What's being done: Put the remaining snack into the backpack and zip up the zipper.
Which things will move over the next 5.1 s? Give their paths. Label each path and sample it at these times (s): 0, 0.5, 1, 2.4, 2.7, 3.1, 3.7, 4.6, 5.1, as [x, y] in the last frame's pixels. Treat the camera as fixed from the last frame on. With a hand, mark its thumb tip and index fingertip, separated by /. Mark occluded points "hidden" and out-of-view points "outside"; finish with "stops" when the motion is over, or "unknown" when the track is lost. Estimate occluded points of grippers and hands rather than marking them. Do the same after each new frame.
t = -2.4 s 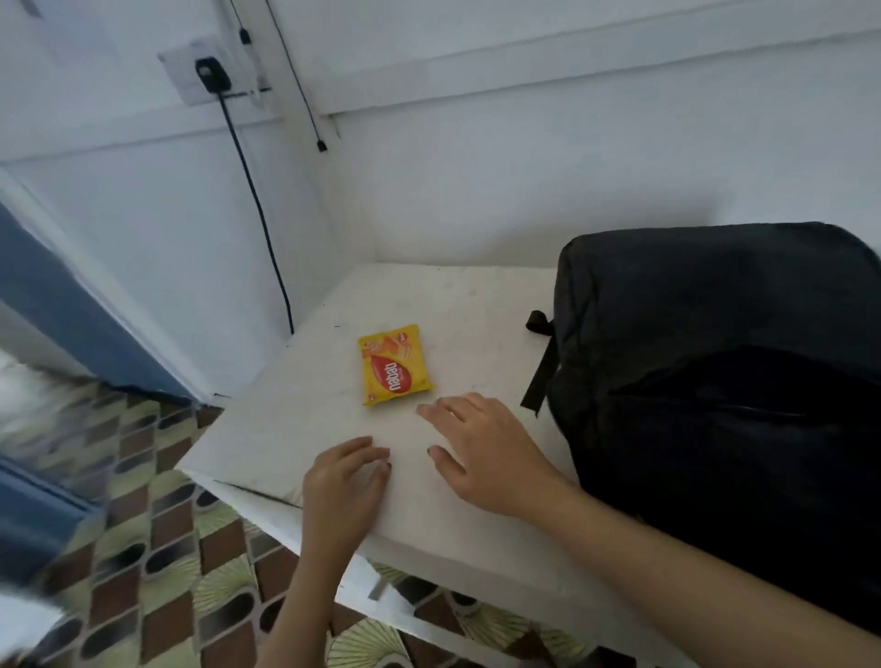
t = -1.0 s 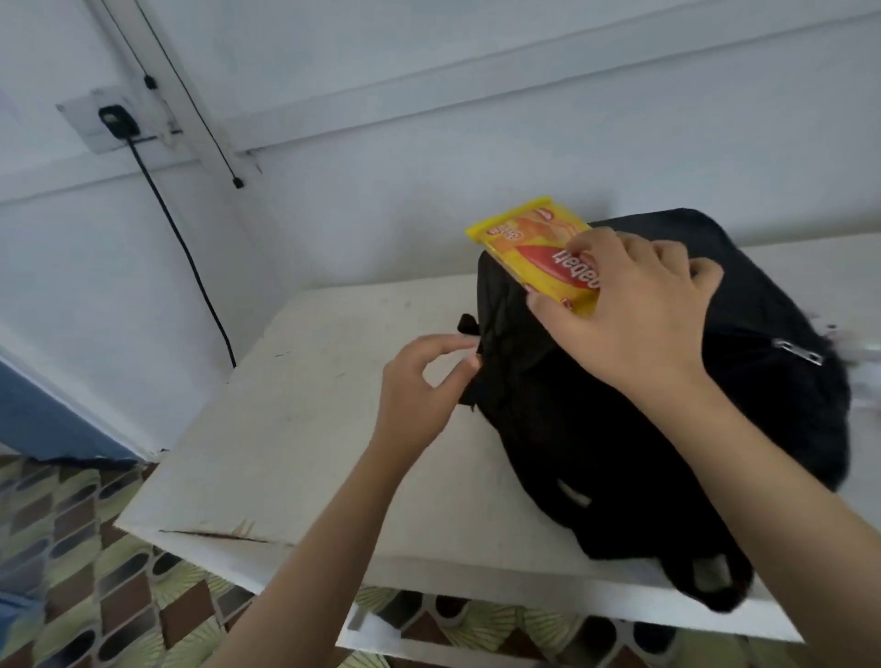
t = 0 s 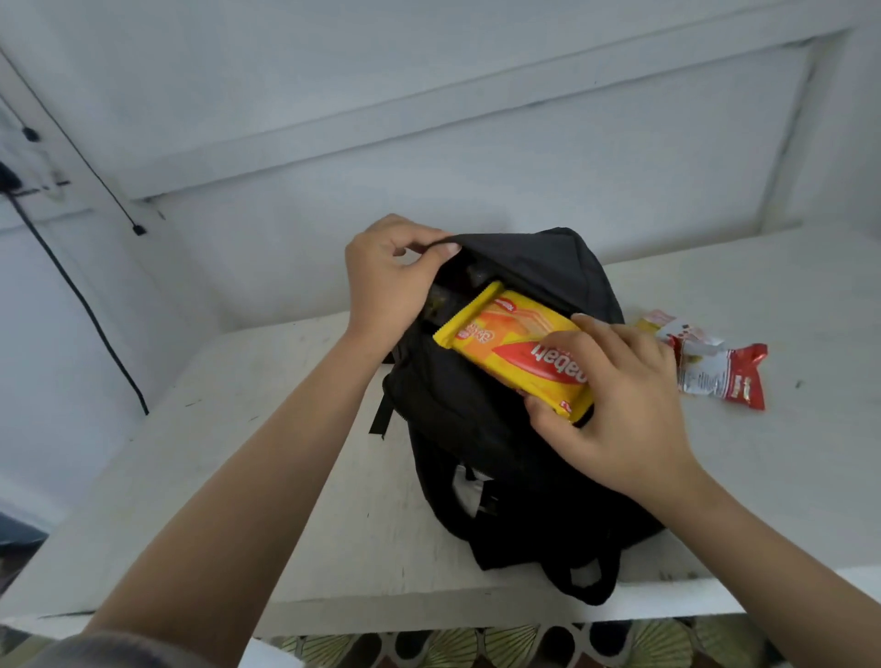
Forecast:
yellow Nabati wafer packet: [520, 350] [475, 332] [460, 336] [483, 363] stops
red and white snack packet: [720, 372] [720, 372] [720, 372] [720, 372] [720, 372] [761, 367] [857, 370] [723, 349] [695, 333]
small pink and white sachet: [674, 331] [674, 331] [674, 331] [674, 331] [674, 331] [674, 331] [721, 325] [519, 271] [513, 267]
black backpack: [523, 406] [525, 406] [527, 409] [520, 393] [526, 384] [526, 384] [526, 384] [526, 384] [532, 399]
left hand: [451, 241]/[453, 232] [448, 253]/[448, 239] [451, 263]/[452, 248] [486, 355]/[498, 353] [543, 283]/[556, 281] [673, 295]/[679, 271] [715, 326]/[704, 315] [500, 287]/[539, 252] [515, 326]/[515, 322]
right hand: [528, 397]/[545, 348] [480, 370]/[488, 340] [490, 357]/[483, 327] [587, 393]/[566, 366] [727, 377]/[723, 342] [746, 394]/[771, 373] [836, 395]/[858, 384] [709, 373]/[721, 353] [690, 356]/[705, 331]

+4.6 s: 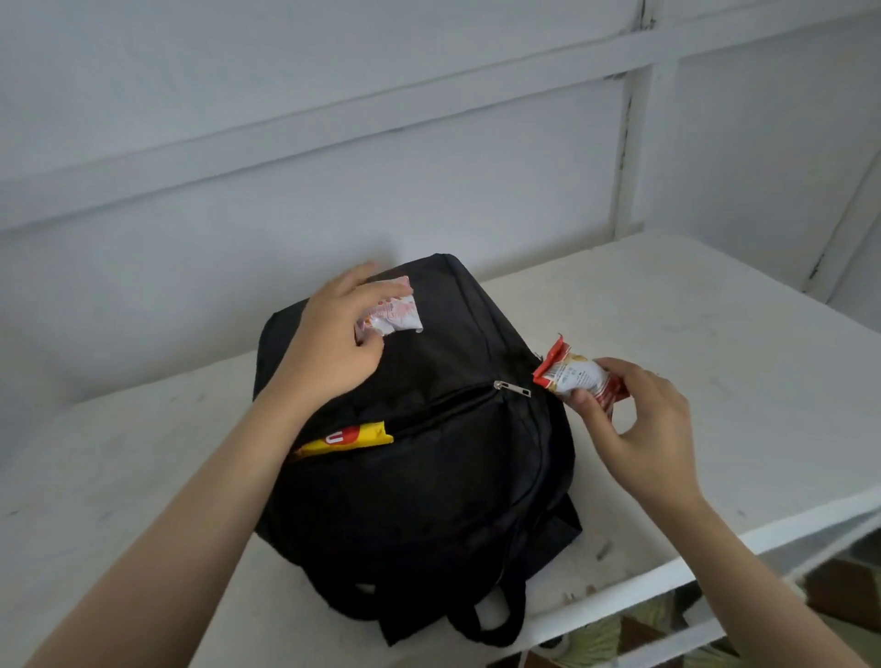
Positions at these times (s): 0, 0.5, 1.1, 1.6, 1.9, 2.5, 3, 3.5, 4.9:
red and white snack packet: [578, 376] [543, 376] [363, 439] [370, 394] [375, 390] [355, 439] stops
small pink and white sachet: [390, 310] [382, 308] [388, 292] [388, 294] [387, 294] [366, 293] [404, 289] [350, 356] [327, 345]
black backpack: [416, 441] [418, 446] [405, 464] [407, 460] [406, 458] [412, 446] [409, 452] [408, 455] [406, 460]
left hand: [375, 327]/[409, 287] [394, 368]/[393, 364] [386, 314]/[384, 303] [386, 318]/[384, 311] [387, 330]/[387, 320] [354, 418]/[361, 388] [309, 338]/[312, 334] [275, 274]/[282, 270] [296, 305]/[304, 295]
right hand: [578, 389]/[588, 365] [556, 381]/[568, 351] [411, 413]/[403, 396] [367, 446]/[398, 383] [375, 445]/[422, 382] [377, 298]/[371, 272] [419, 289]/[408, 272] [390, 385]/[373, 358] [323, 401]/[327, 341]

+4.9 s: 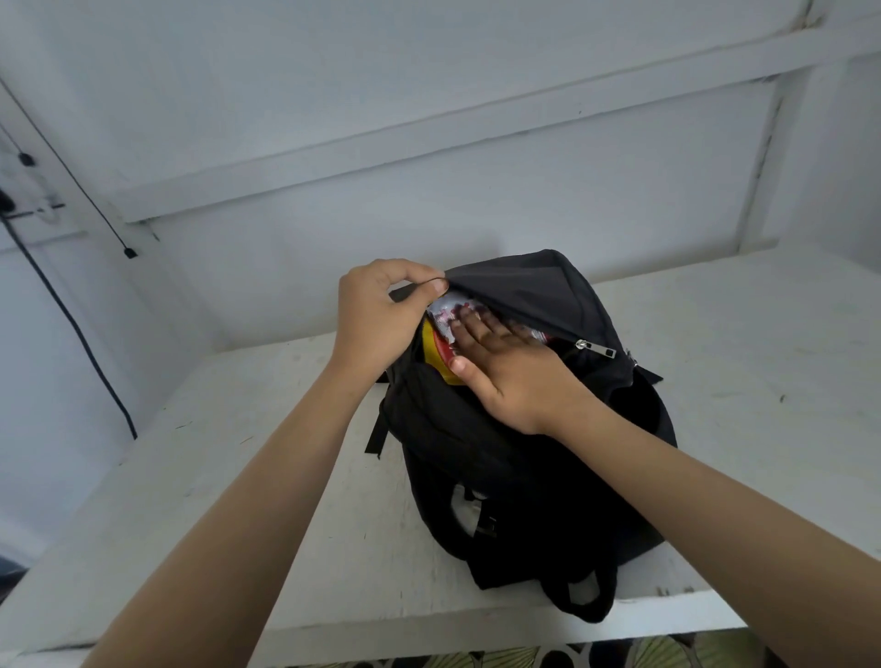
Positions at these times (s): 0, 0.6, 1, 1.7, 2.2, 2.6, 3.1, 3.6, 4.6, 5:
small pink and white sachet: [454, 315] [476, 359] [480, 356] hidden hidden hidden hidden hidden hidden hidden
left hand: [438, 275]/[447, 267] [452, 340]/[461, 334] [450, 337]/[458, 330] [445, 382]/[476, 368] [497, 397]/[517, 385] [592, 383]/[608, 386] [591, 391]/[599, 396] [533, 409]/[540, 421] [374, 431]/[383, 439] [389, 409]/[389, 371]
right hand: [452, 360]/[450, 314] [476, 435]/[469, 391] [474, 422]/[455, 378] [531, 412]/[519, 387] [627, 384]/[621, 379] [619, 398]/[610, 381] [605, 384]/[595, 350] [603, 380]/[597, 360] [537, 389]/[530, 387] [548, 393]/[530, 376]

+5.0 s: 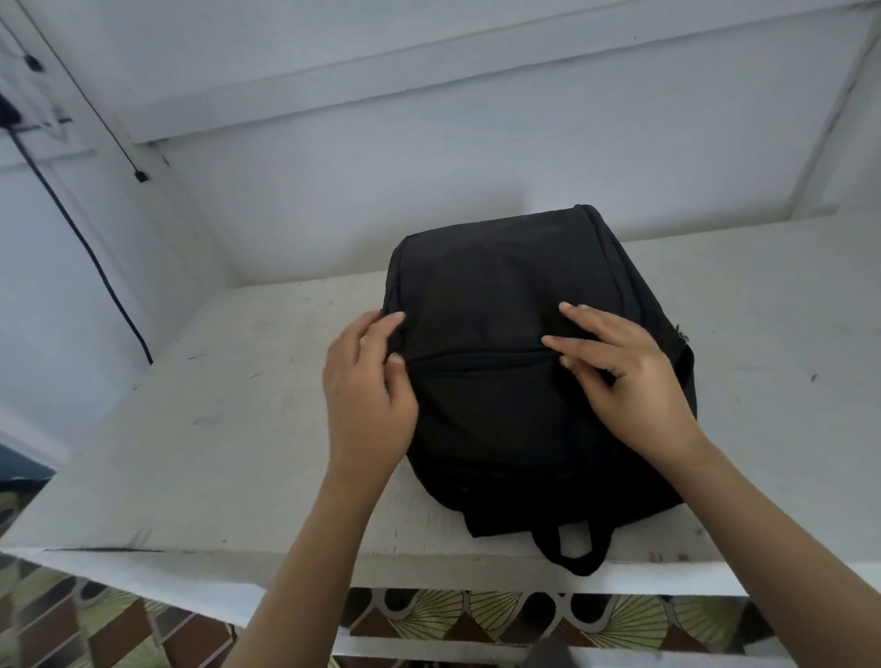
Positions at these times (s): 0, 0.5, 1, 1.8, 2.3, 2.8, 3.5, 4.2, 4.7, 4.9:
left hand: [394, 355]/[396, 316] [523, 374]/[516, 310] [564, 417]/[516, 312] [685, 367]/[693, 324] [667, 368]/[677, 322] [667, 352]/[671, 328] [665, 359]/[676, 329] [658, 362]/[667, 346] stops
right hand: [562, 352]/[545, 332] [697, 344]/[670, 335] [715, 364]/[706, 370] [718, 373]/[727, 347] [683, 367]/[679, 354] [724, 363]/[720, 377] [713, 409]/[717, 384] [739, 429]/[716, 432] [734, 493]/[693, 486] [715, 491]/[689, 495]

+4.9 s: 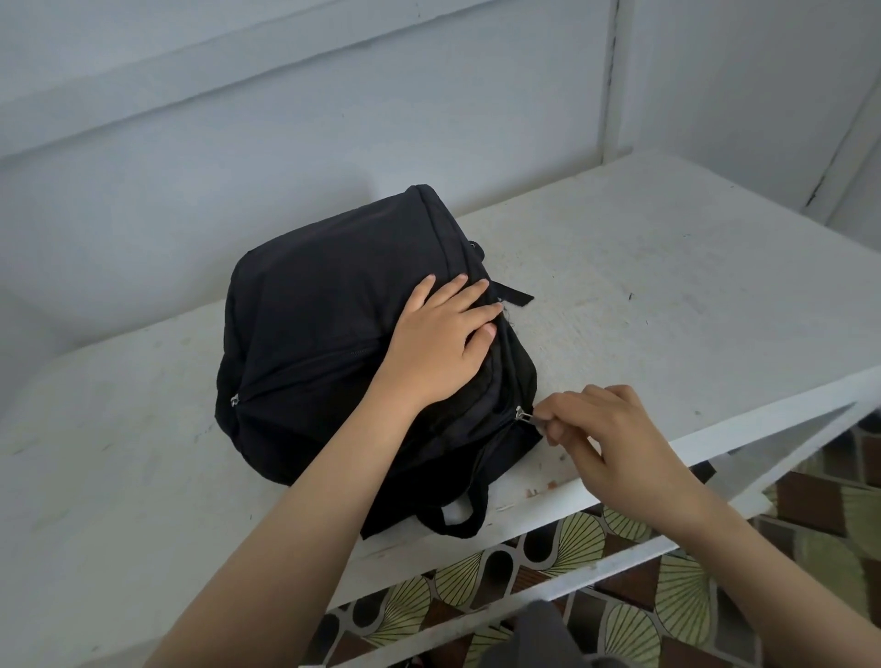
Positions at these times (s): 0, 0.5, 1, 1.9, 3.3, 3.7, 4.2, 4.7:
left hand: [492, 316]/[502, 299] [509, 426]/[500, 400] [480, 408]/[475, 418] [384, 476]/[378, 489] [222, 493]/[212, 509] [211, 462]/[202, 478] [211, 463]/[203, 481] [212, 437]/[205, 449]
right hand: [555, 419]/[537, 429] [519, 409]/[508, 422] [500, 405]/[481, 375] [430, 456]/[404, 420] [346, 494]/[371, 496] [344, 495]/[364, 491] [282, 468]/[298, 469] [274, 459]/[296, 465]

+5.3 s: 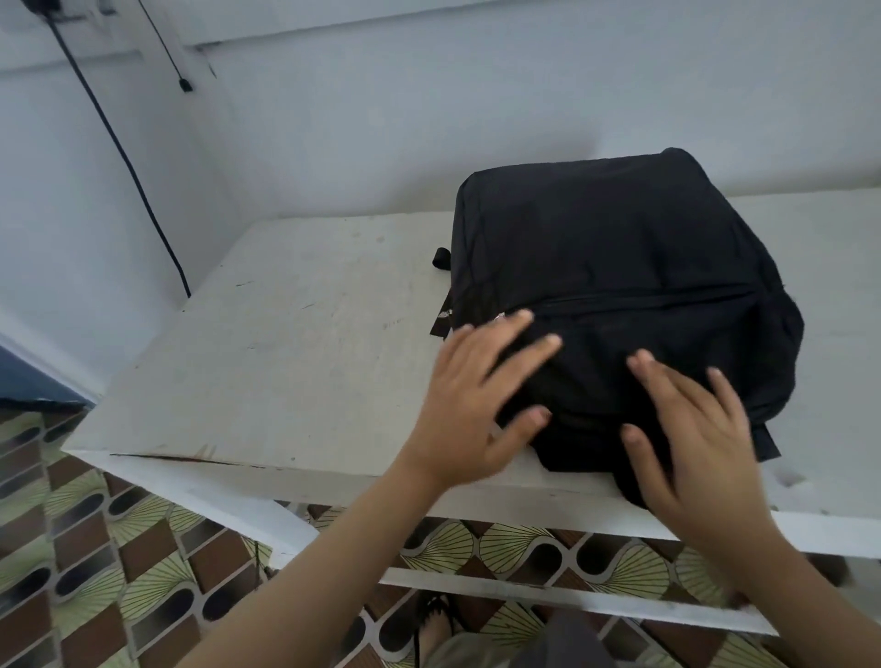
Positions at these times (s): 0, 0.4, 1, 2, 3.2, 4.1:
black backpack: [619, 306] [630, 305] [629, 302] [641, 244] [593, 45] [556, 44]
left hand: [544, 394]/[545, 332] [565, 348]/[562, 355] [586, 354]/[556, 320] [534, 160]/[525, 214] [538, 36]/outside outside
right hand: [627, 416]/[635, 356] [719, 414]/[758, 333] [726, 323]/[727, 288] [811, 143]/[836, 97] outside outside

